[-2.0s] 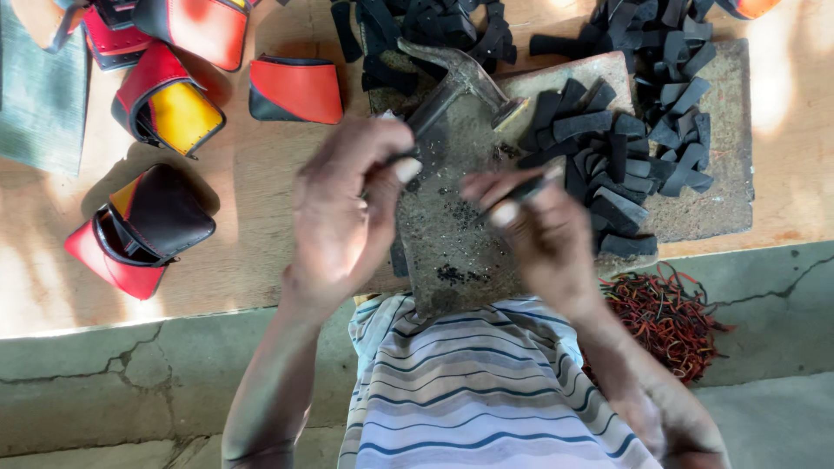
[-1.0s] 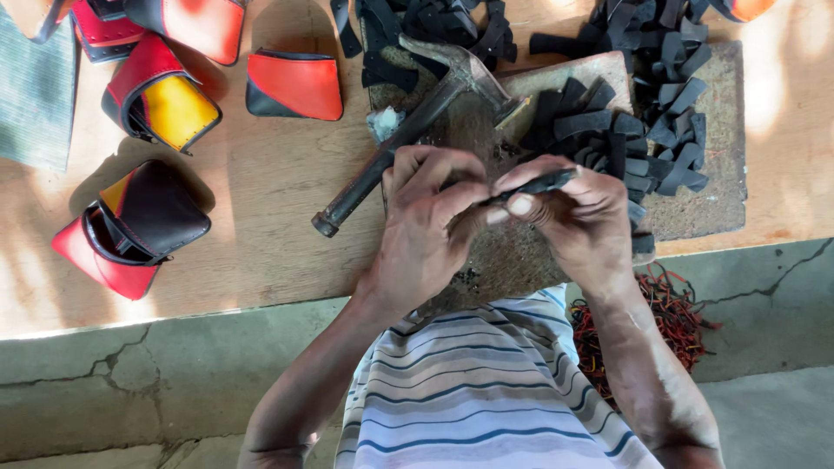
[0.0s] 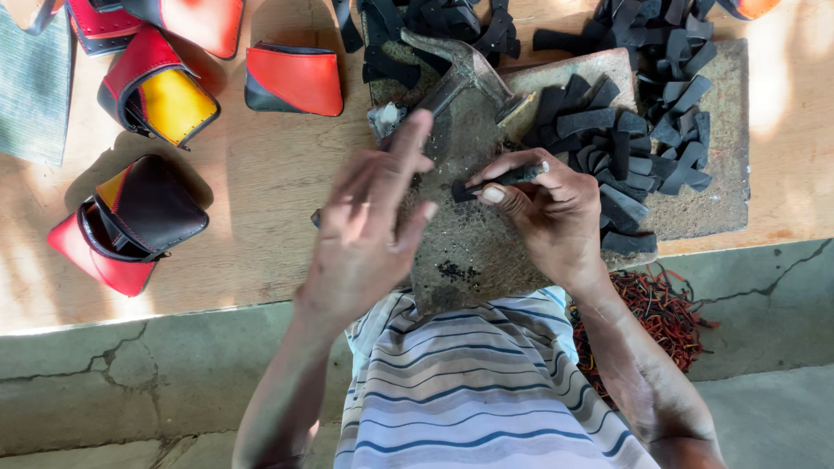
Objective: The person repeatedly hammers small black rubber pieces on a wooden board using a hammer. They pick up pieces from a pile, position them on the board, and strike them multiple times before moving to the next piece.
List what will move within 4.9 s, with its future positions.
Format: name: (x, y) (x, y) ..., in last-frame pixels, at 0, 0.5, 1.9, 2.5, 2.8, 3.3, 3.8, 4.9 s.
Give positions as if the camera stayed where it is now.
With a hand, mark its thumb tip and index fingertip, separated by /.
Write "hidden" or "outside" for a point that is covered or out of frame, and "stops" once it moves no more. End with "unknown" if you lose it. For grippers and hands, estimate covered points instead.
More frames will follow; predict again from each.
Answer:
metal claw hammer: (437, 100) (437, 100) (414, 118) outside (390, 102) (451, 70) (463, 111) (446, 99)
metal hole punch: (513, 176) (504, 182) (484, 187) (491, 186) (484, 184) (501, 195) (549, 177) (528, 220)
small black rubber strip: (468, 191) (462, 195) (459, 204) (471, 204) (466, 204) (470, 212) (483, 205) hidden
left hand: (435, 200)/(412, 121) (322, 166)/(281, 106) (357, 181)/(344, 136) (310, 225)/(341, 153) (307, 225)/(346, 165) (412, 139)/(411, 65) (455, 192)/(447, 138) (572, 135)/(559, 124)
right hand: (485, 191)/(486, 175) (475, 195)/(474, 183) (490, 203)/(468, 197) (477, 200)/(479, 194) (484, 200)/(480, 181) (487, 212)/(483, 202) (514, 195)/(511, 180) (496, 235)/(506, 216)

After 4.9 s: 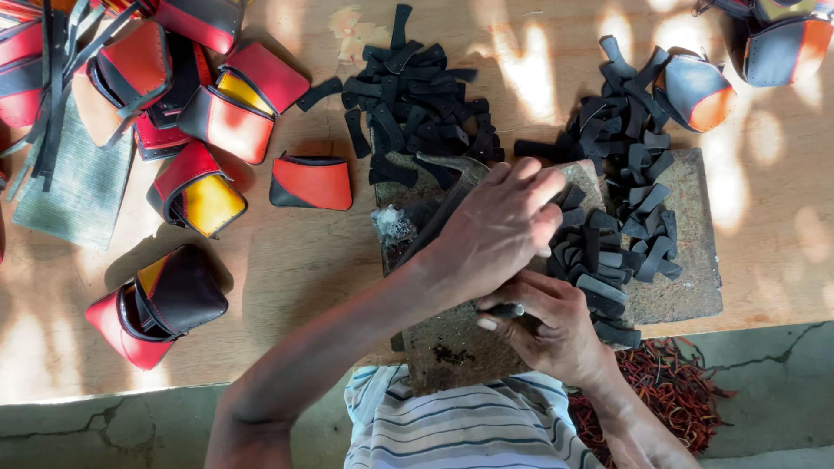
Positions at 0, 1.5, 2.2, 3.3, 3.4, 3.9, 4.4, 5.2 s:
metal hole punch: (506, 310) (420, 223) (417, 200) (496, 273) (489, 271) (485, 268) (482, 270) (467, 276)
left hand: (540, 235)/(528, 226) (457, 341)/(444, 300) (452, 378)/(461, 346) (448, 300)/(425, 227) (447, 299)/(424, 224) (421, 318)/(417, 283) (441, 358)/(448, 346) (412, 326)/(413, 308)
right hand: (479, 323)/(486, 307) (412, 231)/(405, 215) (405, 213)/(408, 201) (475, 282)/(484, 266) (467, 278)/(474, 264) (461, 276)/(466, 264) (460, 277)/(465, 266) (476, 281)/(460, 262)

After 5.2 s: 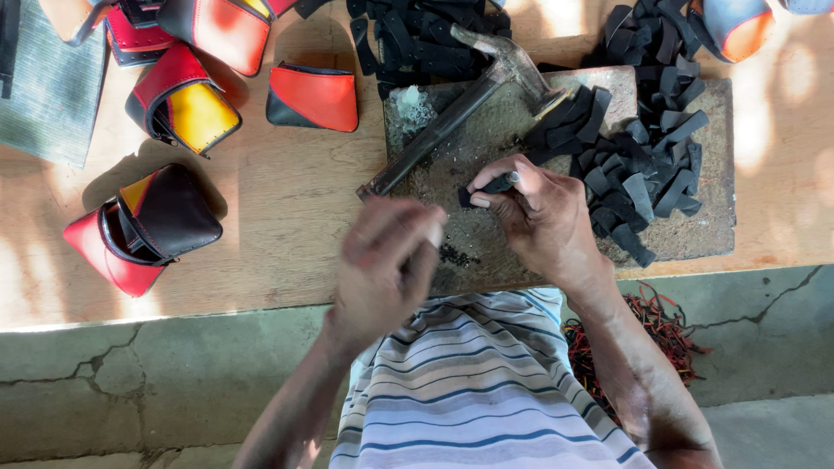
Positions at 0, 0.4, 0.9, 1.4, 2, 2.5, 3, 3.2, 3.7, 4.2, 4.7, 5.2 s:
metal claw hammer: (465, 102) (469, 105) (447, 101) (451, 115) (434, 136) (441, 150) (470, 178) (439, 85) (486, 164) (478, 106) (441, 106) (441, 106)
metal hole punch: (498, 184) (494, 183) (504, 188) (505, 187) (511, 181) (504, 187) (496, 193) (505, 191) (509, 193) (531, 175) (581, 157) (496, 219)
small black rubber strip: (467, 197) (467, 199) (478, 204) (479, 205) (479, 203) (477, 202) (485, 209) (488, 211) (492, 209) (496, 206) (504, 199) (452, 190)
left hand: (435, 235)/(439, 214) (447, 150)/(426, 111) (426, 116)/(393, 109) (394, 173)/(403, 92) (385, 189)/(406, 114) (386, 194)/(421, 120) (383, 212)/(455, 139) (345, 209)/(415, 126) (327, 225)/(380, 152) (444, 136)/(468, 86) (486, 219)/(491, 202) (450, 212)/(459, 175)
right hand: (504, 194)/(495, 162) (502, 192)/(486, 170) (511, 199)/(497, 163) (504, 202)/(486, 189) (505, 194)/(490, 190) (507, 203)/(488, 193) (496, 204)/(483, 185) (507, 209)/(494, 195) (510, 211)/(494, 199) (505, 188)/(504, 179) (557, 159)/(557, 151) (488, 240)/(477, 236)

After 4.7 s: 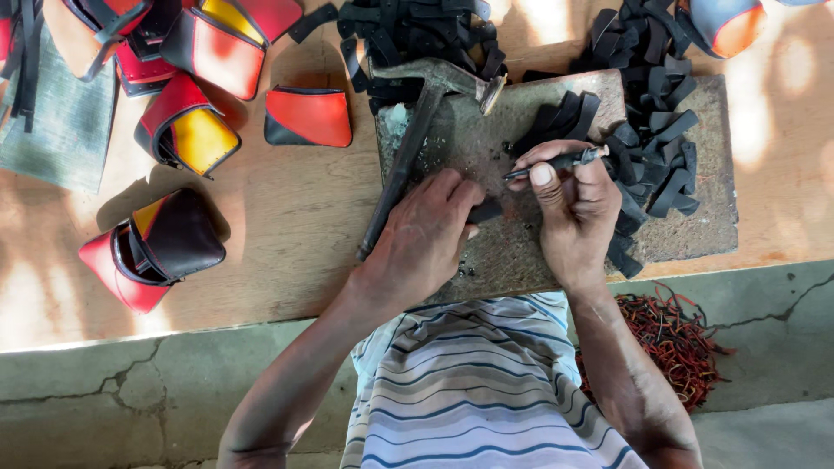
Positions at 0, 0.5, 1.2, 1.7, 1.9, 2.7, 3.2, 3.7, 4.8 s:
metal claw hammer: (422, 116) (422, 116) (422, 116) (422, 116) (422, 116) (422, 116) (418, 123) (402, 115) (422, 227)
metal hole punch: (559, 163) (478, 229) (528, 183) (497, 185) (495, 187) (486, 199) (478, 197) (479, 198) (473, 224)
small black rubber strip: (483, 210) (416, 210) (459, 210) (456, 204) (456, 206) (449, 211) (446, 209) (452, 211) hidden
left hand: (470, 228)/(474, 212) (425, 227)/(430, 192) (451, 221)/(448, 183) (433, 226)/(431, 189) (381, 221)/(371, 200) (333, 208)/(325, 195) (382, 182)/(350, 172) (375, 171)/(362, 166) (316, 262)/(376, 199)
right hand: (535, 167)/(536, 158) (472, 249)/(460, 247) (507, 192)/(510, 177) (473, 198)/(474, 187) (470, 199)/(470, 191) (487, 201)/(465, 174) (489, 206)/(475, 172) (484, 211)/(468, 186) (491, 220)/(462, 207)

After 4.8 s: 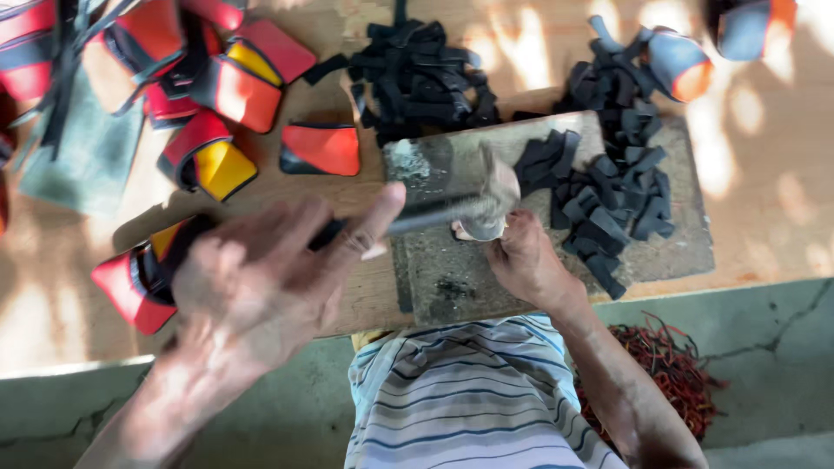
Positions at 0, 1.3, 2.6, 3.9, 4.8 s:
metal claw hammer: (427, 215) (433, 150) (405, 148) (430, 147) (444, 149)
metal hole punch: (472, 231) (507, 144) (480, 232) (498, 194) (554, 178)
small black rubber strip: hidden (474, 231) (467, 229) (474, 224) (464, 206)
left hand: (336, 245)/(391, 186) (459, 251)/(454, 213) (373, 191)/(359, 178) (406, 184)/(406, 140) (436, 175)/(450, 170)
right hand: (488, 229)/(462, 214) (490, 166)/(488, 155) (502, 245)/(468, 225) (477, 209)/(475, 209) (535, 181)/(532, 174)

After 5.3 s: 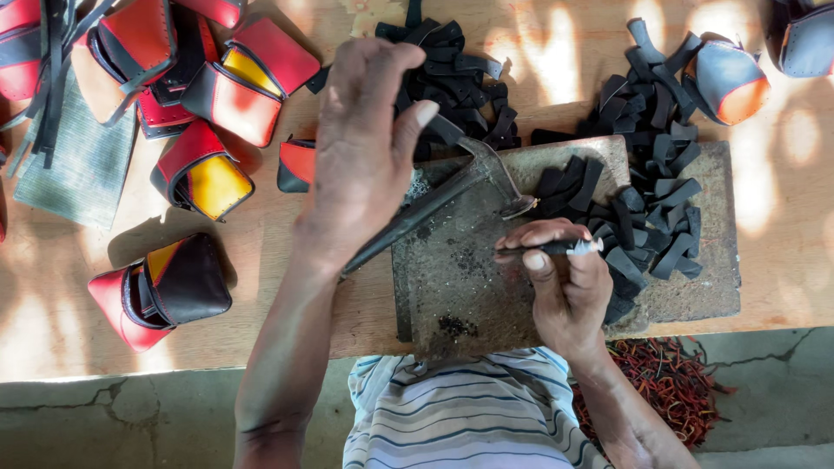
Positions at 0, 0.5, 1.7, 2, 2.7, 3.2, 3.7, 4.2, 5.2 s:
metal claw hammer: (452, 188) (452, 188) (452, 188) (452, 188) (452, 188) (442, 189) (445, 189) (436, 183) (413, 220)
metal hole punch: (553, 248) (681, 265) (499, 244) (494, 247) (482, 254) (493, 240) (490, 245) (479, 254) (478, 253)
small black rubber strip: (442, 128) (362, 145) (362, 145) (362, 145) (362, 145) (362, 145) (362, 145) (362, 145) hidden
small black rubber strip: hidden (599, 282) (455, 256) (454, 258) (448, 261) (454, 258) (453, 259) (451, 259) (459, 269)
left hand: (428, 124)/(421, 98) (597, 321)/(613, 299) (460, 275)/(456, 199) (403, 257)/(404, 210) (372, 233)/(363, 208) (417, 222)/(396, 204) (416, 223)/(395, 209) (412, 209)/(395, 207) (322, 281)/(372, 223)
right hand: (532, 259)/(528, 243) (649, 274)/(652, 251) (479, 254)/(479, 239) (473, 256)/(470, 241) (474, 252)/(469, 235) (486, 251)/(469, 238) (472, 251)/(470, 239) (481, 258)/(463, 249) (477, 266)/(461, 260)

